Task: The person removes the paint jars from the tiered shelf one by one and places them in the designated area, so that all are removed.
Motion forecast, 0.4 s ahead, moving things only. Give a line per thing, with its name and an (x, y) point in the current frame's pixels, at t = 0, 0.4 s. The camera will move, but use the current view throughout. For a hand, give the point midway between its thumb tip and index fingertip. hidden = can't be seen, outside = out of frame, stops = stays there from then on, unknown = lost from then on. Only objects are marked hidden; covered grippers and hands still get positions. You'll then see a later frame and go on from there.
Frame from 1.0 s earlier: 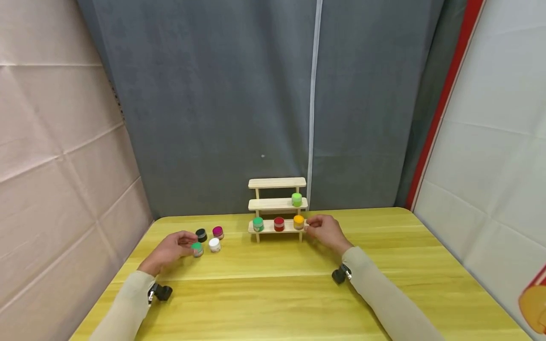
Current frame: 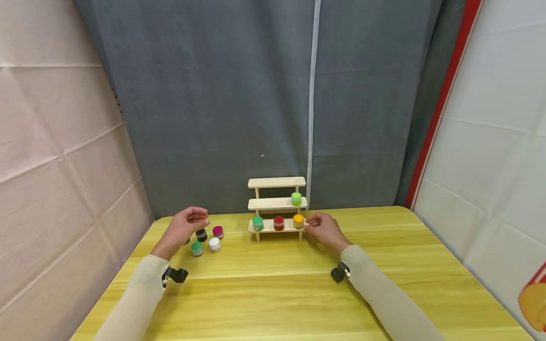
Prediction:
left hand: (207, 217) (223, 210)

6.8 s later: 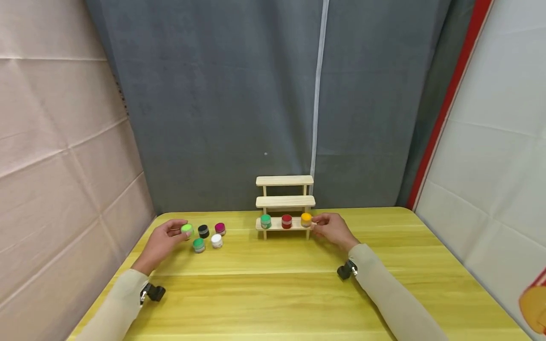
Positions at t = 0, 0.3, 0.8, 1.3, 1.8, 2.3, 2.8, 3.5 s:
lime green paint jar: (187, 230) (182, 235) (179, 246) stops
left hand: (186, 228) (182, 233) (178, 244) (177, 246) (178, 237) (192, 219) (217, 211) (248, 211)

